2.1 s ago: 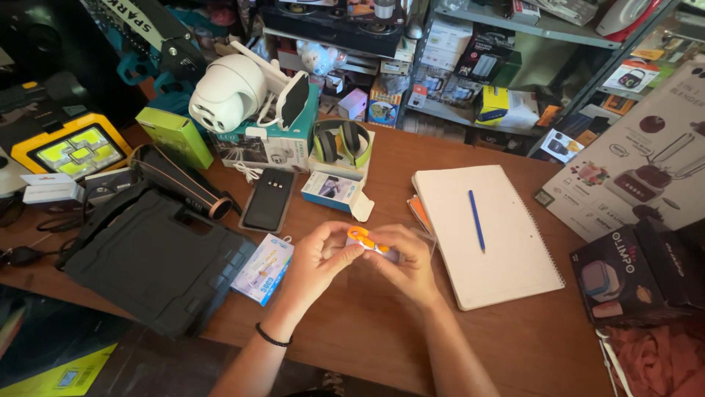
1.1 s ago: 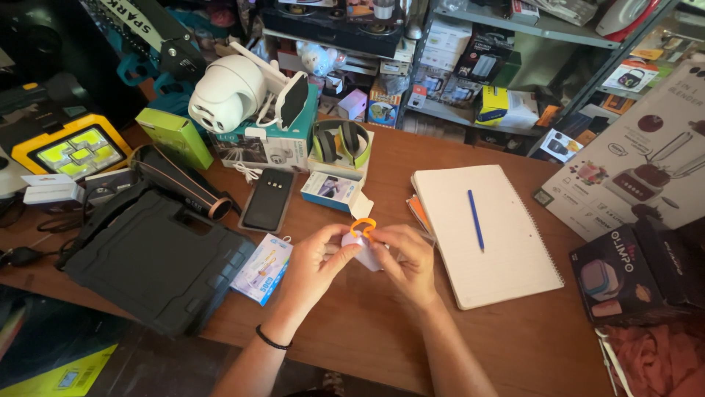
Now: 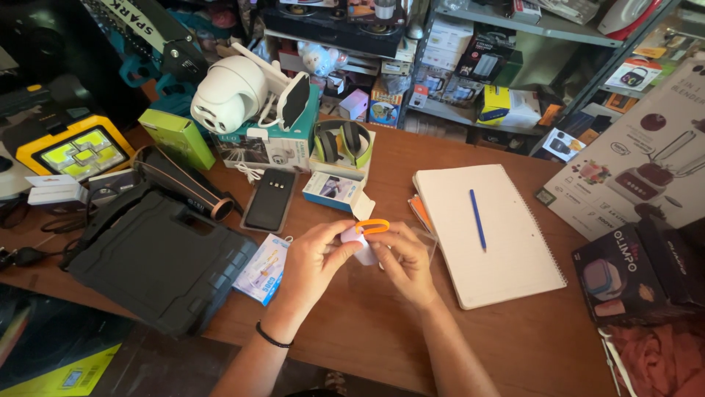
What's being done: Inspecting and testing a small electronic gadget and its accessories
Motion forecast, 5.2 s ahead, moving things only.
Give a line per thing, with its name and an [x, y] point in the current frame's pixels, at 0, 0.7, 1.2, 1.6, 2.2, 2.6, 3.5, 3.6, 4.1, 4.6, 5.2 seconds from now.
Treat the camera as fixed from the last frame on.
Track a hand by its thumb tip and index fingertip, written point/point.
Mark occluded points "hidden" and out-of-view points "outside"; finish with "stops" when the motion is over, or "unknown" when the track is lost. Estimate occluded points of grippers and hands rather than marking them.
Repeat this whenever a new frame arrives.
left hand: [362, 243]/[356, 223] [359, 245]/[353, 226] [362, 248]/[351, 228] [360, 247]/[350, 227] [357, 246]/[352, 222] [368, 248]/[362, 222] [357, 240]/[356, 233] [356, 240]/[356, 233] [350, 237]/[351, 232] [343, 231]/[350, 231] [344, 231]/[353, 229]
right hand: [376, 244]/[366, 235] [373, 245]/[364, 234] [374, 246]/[369, 238] [369, 249]/[366, 239] [365, 253]/[362, 243] [369, 251]/[363, 244] [365, 250]/[362, 243] [366, 250]/[364, 243] [362, 254]/[364, 245] stops

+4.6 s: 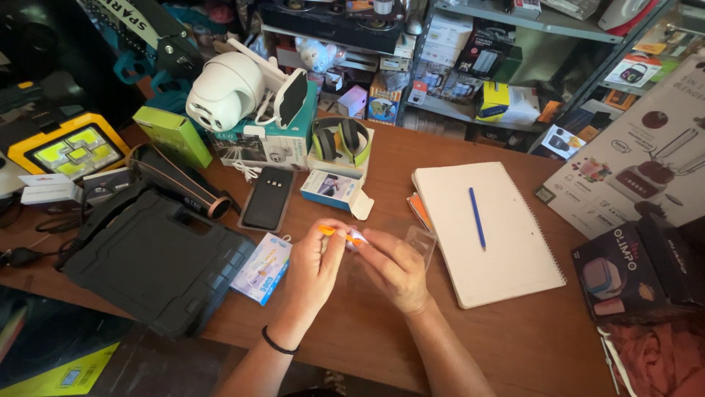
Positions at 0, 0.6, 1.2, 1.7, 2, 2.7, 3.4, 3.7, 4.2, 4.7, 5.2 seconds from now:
lilac mini power bank with orange strap: [355, 239] [355, 238] [355, 238] [359, 240] [359, 240] [371, 236] [388, 226] [389, 225] [396, 226] [396, 227] [388, 227]
left hand: [342, 231]/[349, 231] [342, 231]/[352, 229] [351, 236]/[345, 231] [345, 233]/[349, 233] [344, 233]/[349, 234] [344, 236]/[342, 235] [366, 248]/[365, 222] [366, 251]/[360, 221] [376, 255]/[374, 227] [376, 254]/[371, 227] [366, 245]/[366, 225]
right hand: [359, 255]/[357, 245] [359, 255]/[357, 244] [359, 256]/[359, 242] [358, 255]/[359, 244] [358, 256]/[359, 244] [369, 247]/[377, 222] [378, 239]/[403, 197] [376, 244]/[405, 196] [383, 243]/[402, 197] stops

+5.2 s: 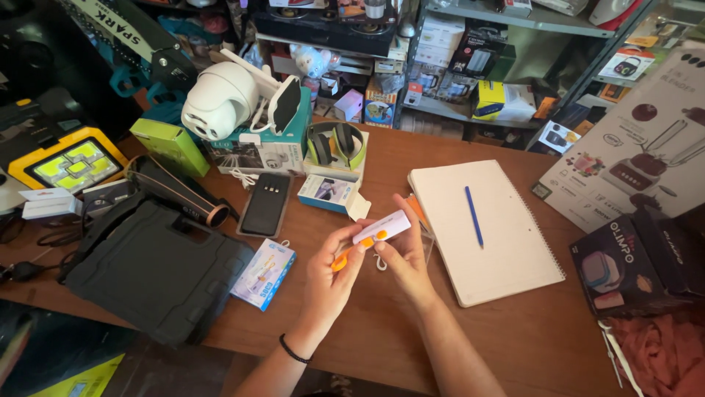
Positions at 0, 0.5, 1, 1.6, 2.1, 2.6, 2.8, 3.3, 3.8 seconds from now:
left hand: [361, 248]/[360, 228] [362, 245]/[358, 232] [366, 250]/[346, 259] [360, 250]/[343, 275] [360, 255]/[341, 278] [365, 257]/[347, 277] [363, 258]/[346, 276] [369, 255]/[344, 265] [371, 252]/[361, 227]

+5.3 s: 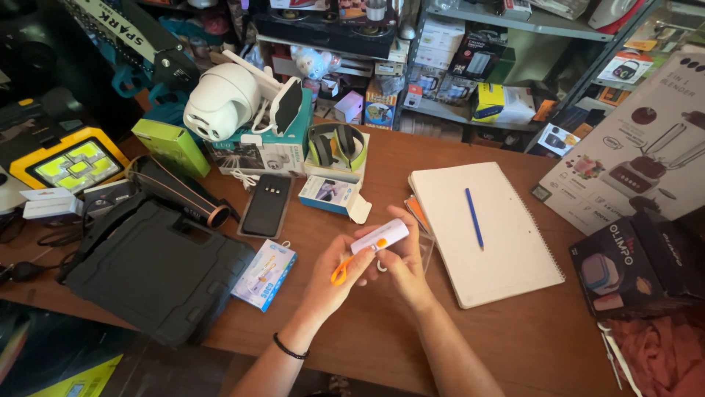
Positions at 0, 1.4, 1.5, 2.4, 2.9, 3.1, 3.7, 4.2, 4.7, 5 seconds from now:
lilac mini power bank with orange strap: [379, 237] [374, 241] [374, 241] [374, 242] [367, 253] [372, 246] [356, 240] [351, 242] [353, 237] [340, 225]
left hand: [371, 251]/[367, 252] [352, 239]/[355, 231] [356, 240]/[357, 234] [377, 265]/[341, 214] [362, 277]/[352, 237] [370, 272]/[344, 227] [338, 244]/[330, 228] [332, 244]/[328, 229] [346, 247]/[338, 229] [330, 224]/[330, 211]
right hand: [380, 252]/[393, 208] [376, 250]/[385, 219] [376, 249]/[385, 218] [382, 240]/[381, 224] [354, 261]/[363, 238] [380, 237]/[372, 231] [365, 254]/[369, 227] [357, 255]/[362, 235] [367, 242]/[368, 227] [350, 236]/[356, 221]

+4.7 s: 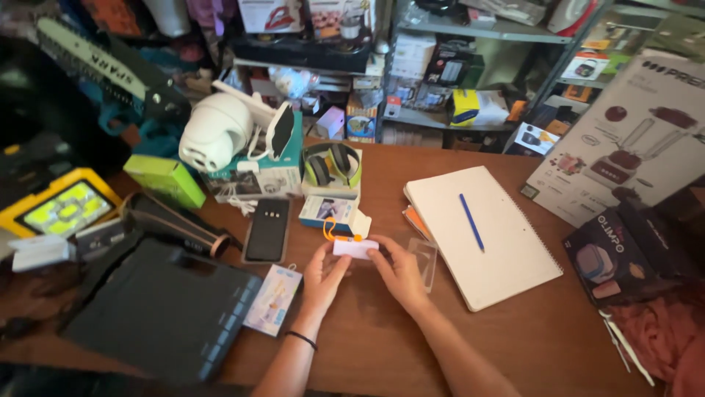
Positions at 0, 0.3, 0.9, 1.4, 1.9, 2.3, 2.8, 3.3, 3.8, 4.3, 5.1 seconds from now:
lilac mini power bank with orange strap: [355, 248] [341, 238] [343, 238] [340, 236] [343, 235] [325, 241] [333, 244] [333, 247] [336, 248] stops
clear plastic tray: [422, 262] [422, 262] [422, 262] [422, 262] [422, 262] [422, 262] [422, 262] [422, 262] [418, 261] [410, 255] [407, 261]
left hand: [348, 259]/[337, 242] [331, 238]/[328, 225] [333, 236]/[334, 216] [328, 237]/[329, 217] [336, 235]/[332, 223] [317, 231]/[311, 228] [337, 240]/[316, 222] [329, 242]/[314, 229] [331, 243]/[320, 234] [331, 243]/[322, 237] [332, 245]/[324, 239]
right hand: [369, 252]/[369, 237] [352, 247]/[356, 233] [351, 255]/[369, 233] [350, 252]/[360, 229] [352, 248]/[360, 231] [339, 260]/[346, 236] [344, 260]/[347, 239] [343, 264]/[347, 238] [428, 249]/[430, 238] [406, 288]/[412, 282] [402, 283]/[409, 277]

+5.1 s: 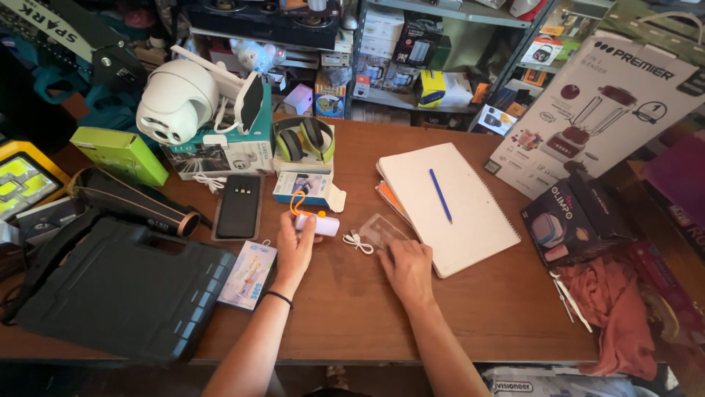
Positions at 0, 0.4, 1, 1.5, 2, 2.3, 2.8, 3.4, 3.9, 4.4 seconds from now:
lilac mini power bank with orange strap: [317, 224] [318, 224] [344, 241] [370, 249] [367, 251] [365, 252] [370, 249] [344, 270] [337, 285] [339, 280]
clear plastic tray: [383, 234] [388, 230] [355, 260] [346, 258] [342, 255] [350, 258] [343, 255] [359, 247] stops
left hand: [310, 218]/[301, 213] [312, 219]/[303, 212] [339, 239]/[325, 226] [365, 271]/[334, 224] [348, 276]/[326, 230] [348, 276]/[336, 236] [351, 269]/[334, 239] [324, 256]/[333, 250] [326, 257]/[339, 261] [327, 256]/[337, 254]
right hand: [379, 254]/[387, 248] [385, 251]/[386, 244] [356, 274]/[369, 249] [372, 261]/[383, 240] [367, 264]/[376, 243] [365, 264]/[375, 242] [368, 263]/[381, 242] [364, 276]/[357, 257] [351, 290]/[344, 280] [359, 285]/[351, 279]

